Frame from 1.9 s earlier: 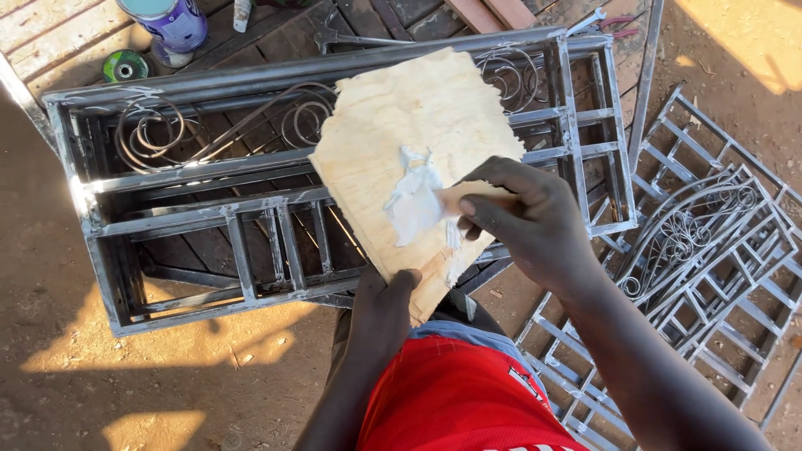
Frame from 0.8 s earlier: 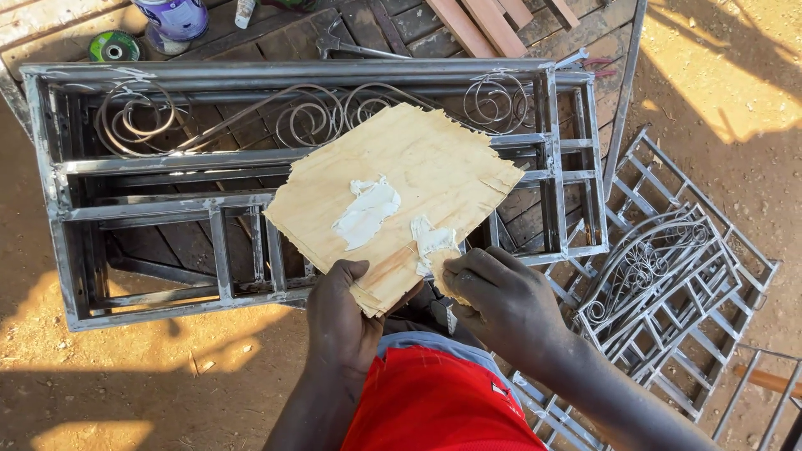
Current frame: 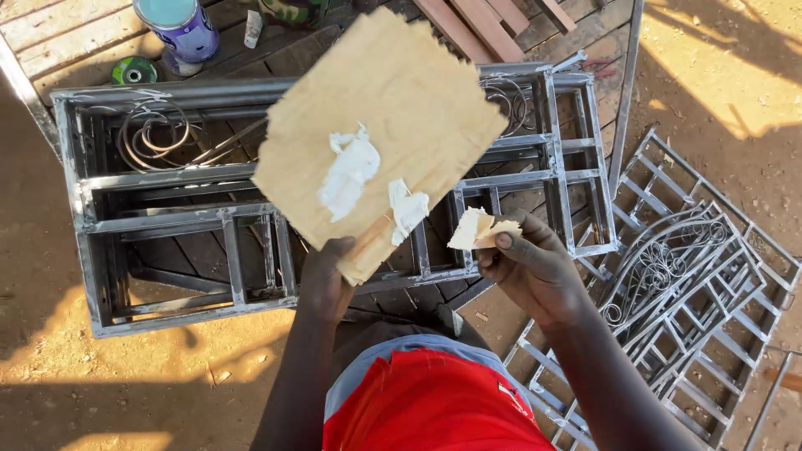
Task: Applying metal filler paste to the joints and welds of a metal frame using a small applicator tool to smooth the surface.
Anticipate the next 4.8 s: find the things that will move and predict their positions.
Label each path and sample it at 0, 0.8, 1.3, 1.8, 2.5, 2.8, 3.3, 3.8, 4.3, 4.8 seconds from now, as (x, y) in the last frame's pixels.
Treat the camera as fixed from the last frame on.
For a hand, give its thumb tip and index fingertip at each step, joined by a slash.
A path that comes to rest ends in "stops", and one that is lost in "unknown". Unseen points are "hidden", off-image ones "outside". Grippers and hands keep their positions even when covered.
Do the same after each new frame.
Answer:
small wooden applicator chip: (496, 233) (492, 224) (454, 224) (459, 223) (598, 301) (568, 331) (552, 288) (511, 258) (479, 270) (429, 291)
paste-covered wood fragment: (467, 229) (466, 220) (434, 211) (437, 214) (532, 249) (486, 265) (384, 136) stops
left hand: (353, 241)/(349, 223) (340, 226)/(340, 232) (430, 218)/(430, 226) (431, 216)/(432, 224) (534, 240)/(530, 248) (488, 261)/(482, 270) (361, 139)/(362, 140) (454, 232)/(450, 225) (464, 271)/(468, 274) (397, 291)/(398, 303)
right hand: (502, 239)/(500, 234) (494, 233)/(495, 227) (448, 234)/(454, 232) (454, 230)/(450, 224) (597, 295)/(595, 298) (572, 328)/(565, 331) (553, 286)/(553, 286) (503, 262)/(506, 260) (470, 272)/(472, 265) (426, 290)/(427, 283)

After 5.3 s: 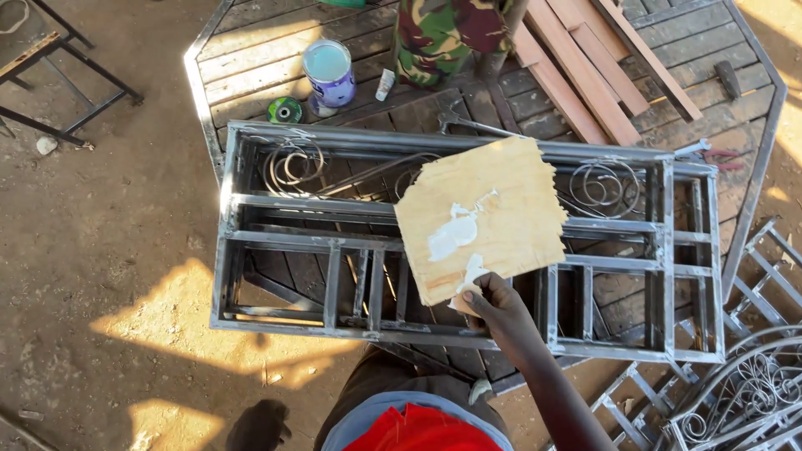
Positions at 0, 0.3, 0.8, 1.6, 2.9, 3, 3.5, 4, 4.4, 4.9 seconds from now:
small wooden applicator chip: (465, 298) (415, 226) (462, 165) (530, 253) (462, 179) stops
small white hardener tube: (385, 84) (385, 84) (396, 84) (440, 221) (515, 290) (518, 284) (527, 287) (519, 274) (516, 278) (508, 278)
left hand: (283, 421)/(291, 423) (299, 265)/(304, 243) (402, 97)/(379, 87) (425, 208)/(429, 212) (532, 282)/(505, 299) (524, 280)/(514, 300) (536, 272)/(520, 289) (510, 254)/(504, 289) (529, 265)/(512, 279) (503, 258)/(496, 289)
right hand: (466, 294)/(474, 301) (414, 220)/(412, 217) (460, 155)/(469, 146) (509, 249)/(521, 238) (515, 309)/(513, 286) (527, 304)/(529, 287) (528, 299)/(528, 277) (526, 280)/(524, 262) (510, 295)/(518, 272) (510, 291)/(515, 275)

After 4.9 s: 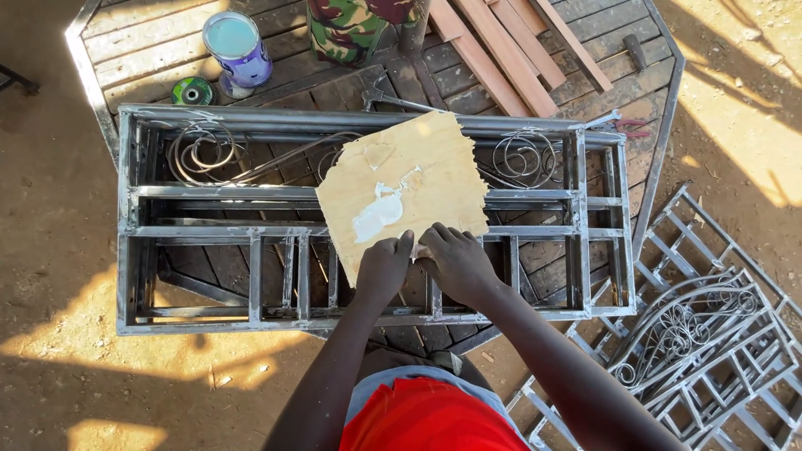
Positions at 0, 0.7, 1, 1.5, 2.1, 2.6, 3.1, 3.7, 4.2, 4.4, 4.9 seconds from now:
small white hardener tube: (420, 251) (421, 247) (423, 235) (449, 194) (444, 195) (441, 201) (437, 207) (429, 218) (423, 221) (425, 224) (439, 231)
left hand: (410, 231)/(409, 263) (414, 238)/(411, 243) (387, 230)/(395, 255) (365, 233)/(373, 256) (352, 234)/(359, 255) (342, 239)/(348, 258) (339, 242)/(346, 260) (388, 229)/(390, 211) (399, 230)/(400, 214) (403, 228)/(399, 211) (415, 232)/(418, 213)
right hand: (421, 263)/(425, 247) (423, 259)/(428, 240) (422, 245)/(424, 232) (449, 201)/(455, 196) (445, 200)/(453, 199) (446, 204)/(454, 200) (478, 196)/(482, 197) (422, 227)/(418, 210) (416, 226)/(412, 210) (417, 229)/(415, 214) (433, 242)/(439, 223)

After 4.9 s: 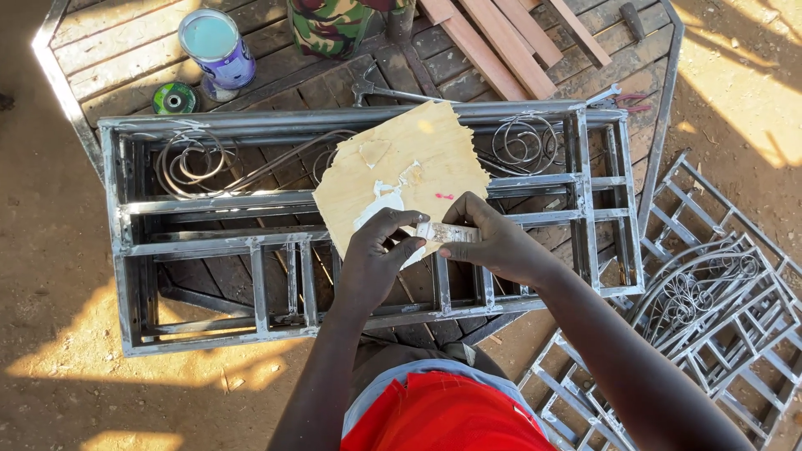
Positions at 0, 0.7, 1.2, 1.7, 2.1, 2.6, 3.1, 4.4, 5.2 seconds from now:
small white hardener tube: (447, 233) (436, 224) (435, 226) (439, 236) (438, 234) (430, 236) (437, 259) (384, 251) (303, 70)
left hand: (423, 237)/(424, 216) (410, 223)/(408, 211) (405, 223)/(408, 215) (414, 233)/(417, 211) (416, 228)/(419, 213) (403, 212)/(406, 233) (410, 253)/(409, 252) (359, 226)/(363, 235) (314, 216)/(320, 242)
right hand: (442, 245)/(446, 223) (440, 226)/(437, 228) (429, 229)/(433, 216) (444, 219)/(430, 215) (438, 216)/(431, 222) (430, 215)/(424, 218) (428, 238)/(423, 245) (375, 231)/(376, 253) (381, 161)/(386, 144)

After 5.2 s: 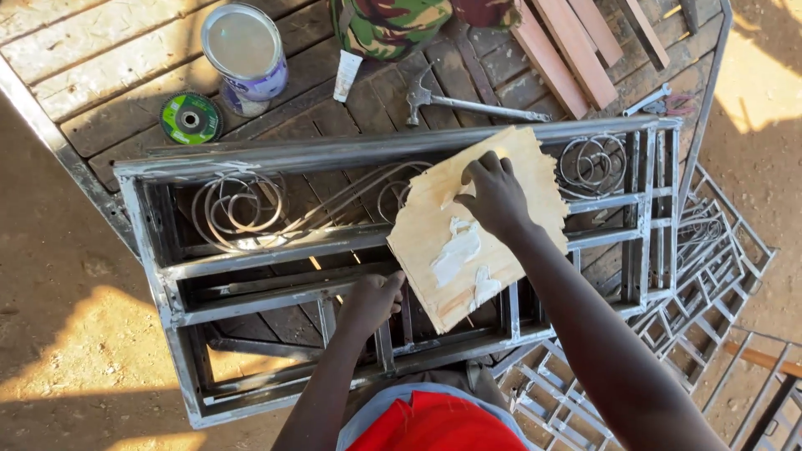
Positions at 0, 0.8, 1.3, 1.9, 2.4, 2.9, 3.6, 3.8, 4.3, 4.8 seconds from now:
plywood mixing board: (476, 225) (494, 254) (528, 274) (558, 274) (553, 269) (564, 285) (581, 305) (580, 302) (551, 302) (572, 311)
small wooden applicator chip: (461, 192) (584, 256) (628, 268) (650, 277) (667, 350) (655, 380) (677, 349) (666, 341) (639, 382) (648, 403)
paste-covered wood fragment: hidden (485, 208) (509, 211) (541, 205) (525, 199) (529, 206) (539, 222) (538, 219) (512, 225) (533, 225)
left hand: (400, 272)/(398, 290) (486, 333)/(480, 332) (521, 380)/(514, 359) (546, 389)/(536, 371) (547, 383)/(528, 345) (562, 394)/(540, 362) (585, 412)/(557, 376) (582, 413)/(552, 374) (559, 401)/(529, 366) (583, 420)/(558, 386)
right hand: (460, 199)/(467, 181) (584, 264)/(590, 259) (625, 272)/(626, 279) (647, 279)/(648, 282) (660, 348)/(668, 351) (648, 370)/(653, 375) (680, 345)/(680, 339) (670, 338)/(671, 333) (635, 381)/(640, 379) (647, 392)/(643, 385)

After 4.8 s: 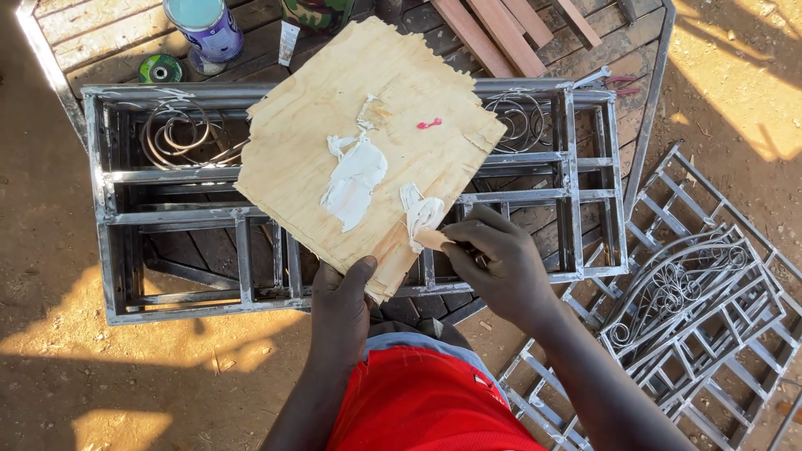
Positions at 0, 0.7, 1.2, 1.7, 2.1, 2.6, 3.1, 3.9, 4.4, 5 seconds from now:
plywood mixing board: (367, 153) (363, 175) (381, 183) (375, 202) (373, 189) (385, 200) (405, 196) (404, 182) (385, 155) (391, 167)
small wooden applicator chip: (432, 238) (436, 248) (454, 241) (432, 293) (450, 275) (434, 300) (442, 257) (466, 235) (420, 265) (415, 273)
paste-covered wood fragment: (375, 111) (366, 134) (392, 138) (380, 158) (388, 143) (406, 157) (427, 155) (420, 138) (403, 112) (412, 128)
left hand: (373, 255)/(369, 238) (368, 276)/(352, 238) (378, 293)/(372, 262) (371, 300)/(357, 261) (370, 301)/(361, 272) (366, 313)/(363, 285) (376, 315)/(379, 303) (377, 294)/(368, 254) (362, 265)/(352, 230) (348, 277)/(345, 253)
right hand: (446, 241)/(441, 232) (450, 256)/(453, 267) (465, 247)/(465, 243) (447, 307)/(448, 308) (456, 287)/(452, 285) (449, 301)/(445, 297) (456, 263)/(457, 264) (477, 236)/(487, 248) (430, 268)/(436, 279) (429, 268)/(435, 273)

